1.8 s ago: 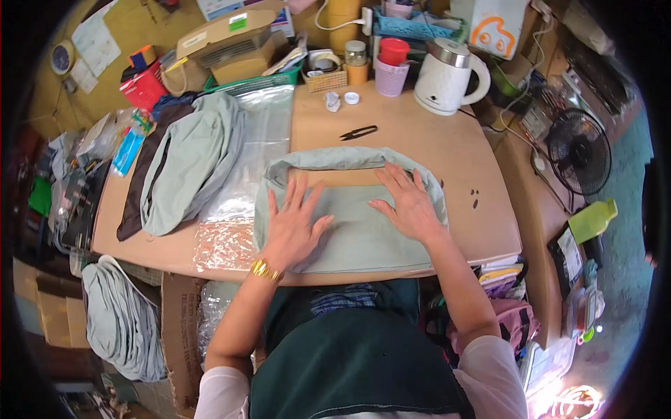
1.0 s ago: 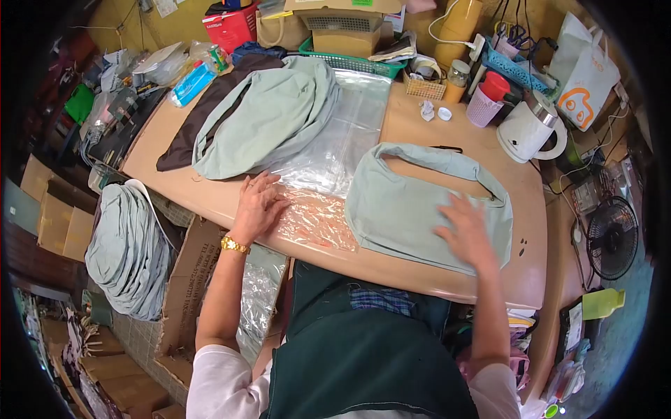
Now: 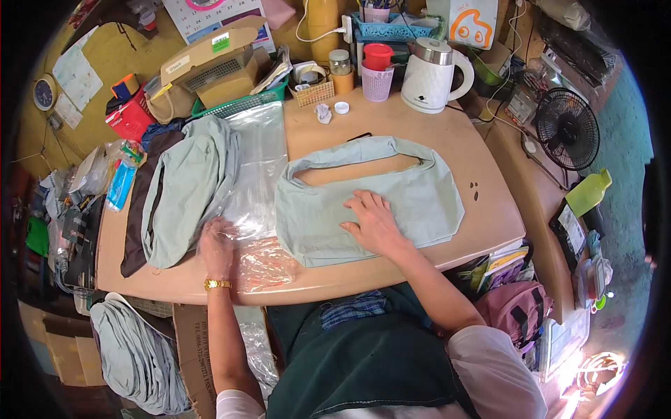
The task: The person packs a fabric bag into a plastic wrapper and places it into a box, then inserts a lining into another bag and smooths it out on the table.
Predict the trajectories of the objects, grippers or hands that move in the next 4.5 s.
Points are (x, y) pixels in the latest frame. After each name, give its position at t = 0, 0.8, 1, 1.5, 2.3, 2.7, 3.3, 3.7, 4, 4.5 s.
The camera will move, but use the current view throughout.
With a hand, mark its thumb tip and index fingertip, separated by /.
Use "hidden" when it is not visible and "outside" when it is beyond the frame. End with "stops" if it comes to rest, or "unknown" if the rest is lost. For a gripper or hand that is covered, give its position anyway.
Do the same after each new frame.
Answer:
clear plastic wrapper: (252, 194) (247, 203) (246, 196) (249, 198) (241, 226) (154, 408) (326, 301) (358, 282) (368, 279) (372, 265)
left hand: (230, 228)/(228, 226) (208, 202)/(210, 203) (218, 227)/(205, 213) (214, 247)/(203, 229) (206, 317)/(213, 317) outside (346, 275)/(331, 270) (349, 309)/(331, 292) (328, 253)/(320, 267) (333, 242)/(325, 232)
right hand: (347, 224)/(348, 206) (231, 275)/(221, 261) (222, 235)/(214, 205) (221, 243)/(220, 210) (233, 266)/(228, 249) (209, 289)/(217, 281) (387, 272)/(390, 262) (437, 218)/(442, 214) (462, 197)/(470, 182) (465, 200)/(480, 172)

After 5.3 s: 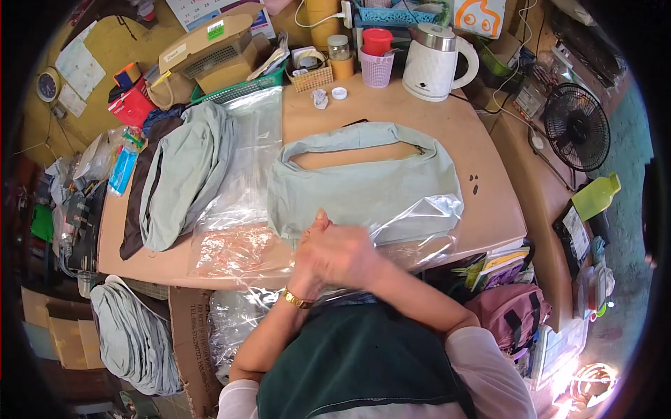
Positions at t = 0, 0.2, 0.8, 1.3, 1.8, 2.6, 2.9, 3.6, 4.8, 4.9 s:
clear plastic wrapper: (362, 257) (360, 256) (347, 262) (301, 273) (295, 278) (275, 282) (335, 267) (334, 269) (341, 266) (344, 265)
left hand: (313, 212)/(328, 227) (323, 211)/(336, 227) (319, 228)/(317, 238) (233, 205)/(242, 219) (264, 216)/(271, 230) (156, 225)/(170, 222) (241, 290)/(245, 288) (228, 267)/(243, 265) (248, 293)/(261, 284) (240, 285)/(247, 277)
right hand: (316, 242)/(330, 241) (311, 244)/(324, 246) (335, 225)/(339, 228) (368, 318)/(371, 301) (318, 314)/(317, 309) (389, 314)/(391, 307) (477, 193)/(465, 207) (450, 204)/(438, 211) (457, 218)/(442, 226) (455, 212)/(444, 220)

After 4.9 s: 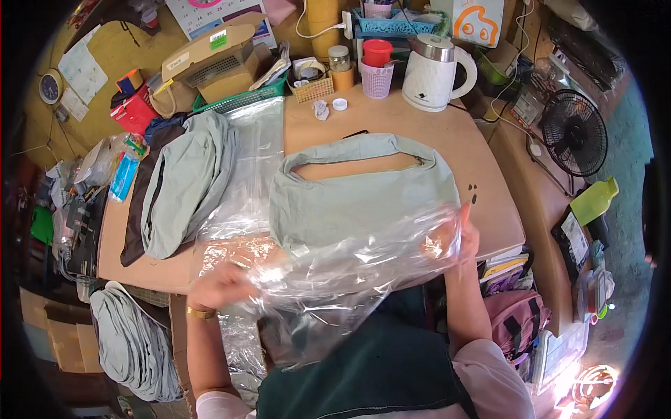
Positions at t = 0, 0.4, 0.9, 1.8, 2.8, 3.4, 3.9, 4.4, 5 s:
pale green fabric shoulder bag: (364, 200) (364, 200) (364, 200) (362, 207) (384, 235) (278, 246) (287, 263) (329, 251) (314, 257)
clear plastic wrapper: (346, 274) (354, 268) (345, 260) (309, 134) (347, 172) (222, 199) (227, 199) (245, 206) (265, 182)
left hand: (243, 294)/(250, 286) (265, 296)/(272, 295) (250, 291)/(257, 290) (293, 251)/(286, 236) (322, 239)/(298, 217) (186, 250)/(197, 260) (228, 262)/(207, 244) (289, 265)/(236, 238) (223, 212)/(234, 208)
right hand: (454, 222)/(443, 230) (467, 198)/(449, 214) (462, 221)/(454, 229) (394, 224)/(395, 193) (370, 199)/(363, 194) (277, 239)/(278, 240) (283, 268)/(283, 264) (342, 236)/(338, 233) (338, 238)/(333, 231)

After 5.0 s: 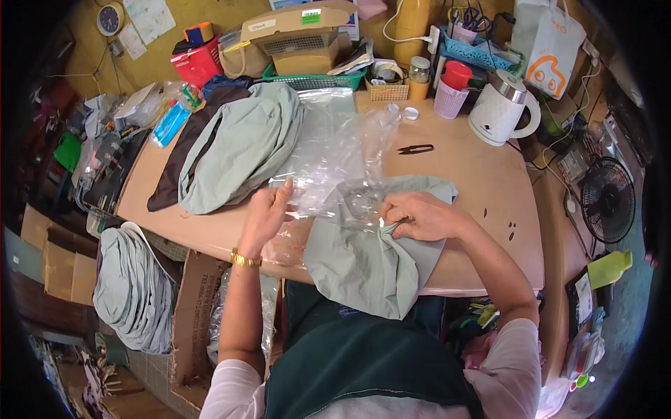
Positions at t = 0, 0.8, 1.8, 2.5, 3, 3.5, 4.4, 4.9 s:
pale green fabric shoulder bag: (375, 251) (372, 264) (371, 203) (409, 151) (475, 218) (436, 199) (453, 216) (449, 243)
clear plastic wrapper: (341, 168) (353, 167) (301, 125) (339, 135) (444, 208) (407, 178) (434, 192) (426, 223)
left hand: (290, 184)/(297, 183) (311, 158)/(304, 167) (310, 154)/(373, 132) (316, 243)/(354, 202) (417, 298)/(455, 249) (353, 247)/(366, 240) (382, 232)/(371, 224) (398, 293)/(399, 279)
right hand: (397, 240)/(394, 232) (376, 249)/(379, 247) (418, 162)/(416, 149) (445, 96)/(436, 84) (487, 183)/(491, 167) (475, 163)/(477, 155) (482, 202)/(472, 188) (426, 209)/(428, 187)

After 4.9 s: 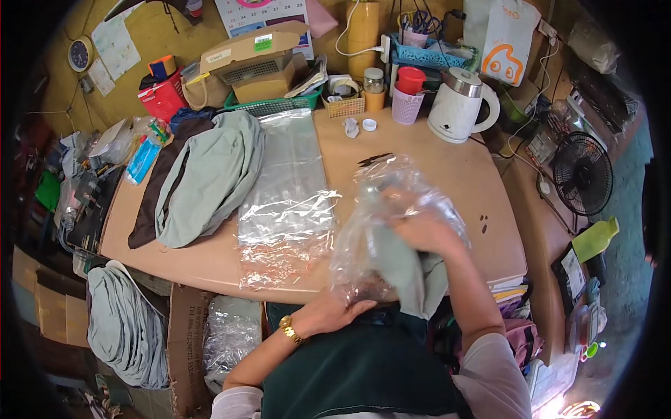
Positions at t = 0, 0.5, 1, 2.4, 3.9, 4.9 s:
pale green fabric shoulder bag: (414, 246) (400, 246) (361, 272) (419, 215) (383, 229) (374, 245)
clear plastic wrapper: (388, 230) (374, 228) (348, 260) (423, 240) (392, 234) (386, 250)
left hand: (370, 301)/(371, 288) (349, 284)/(334, 257) (426, 209)/(414, 179) (389, 280)/(361, 238) (326, 266)/(327, 260) (313, 264)/(320, 263)
right hand: (385, 218)/(386, 195) (358, 255)/(352, 229) (341, 262)/(344, 229) (388, 191)/(401, 168) (385, 179)/(393, 163) (360, 241)/(366, 203)

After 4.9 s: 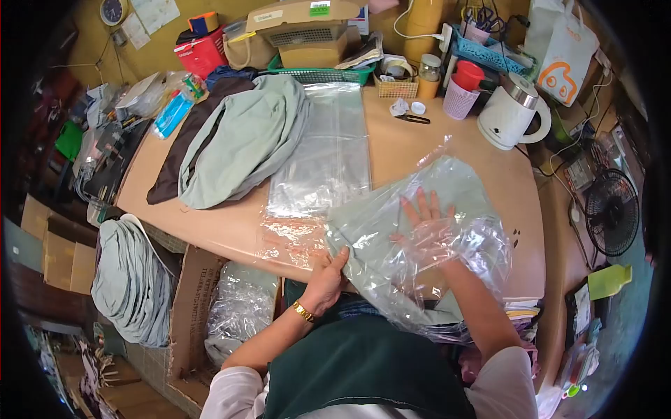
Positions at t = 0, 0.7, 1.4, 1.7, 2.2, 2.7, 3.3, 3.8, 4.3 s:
pale green fabric shoulder bag: (409, 239) (388, 186) (383, 195) (388, 197) (347, 170) (340, 201) (337, 202) (343, 213) (332, 210)
clear plastic wrapper: (419, 246) (409, 202) (397, 198) (401, 197) (419, 170) (383, 195) (371, 191) (388, 215) (355, 207)
left hand: (345, 248)/(352, 249) (327, 131)/(337, 136) (269, 198)/(262, 192) (292, 205)/(273, 201) (286, 194)/(287, 186) (353, 229)/(340, 197) (353, 235)/(340, 201) (378, 268)/(366, 216) (407, 318)/(432, 270)
right hand: (395, 232)/(408, 194) (443, 220)/(437, 224) (477, 253)/(477, 249) (497, 260)/(497, 245) (534, 184)/(528, 192) (460, 207)/(453, 208) (436, 199)/(438, 184) (427, 259)/(412, 243) (309, 181)/(304, 153)

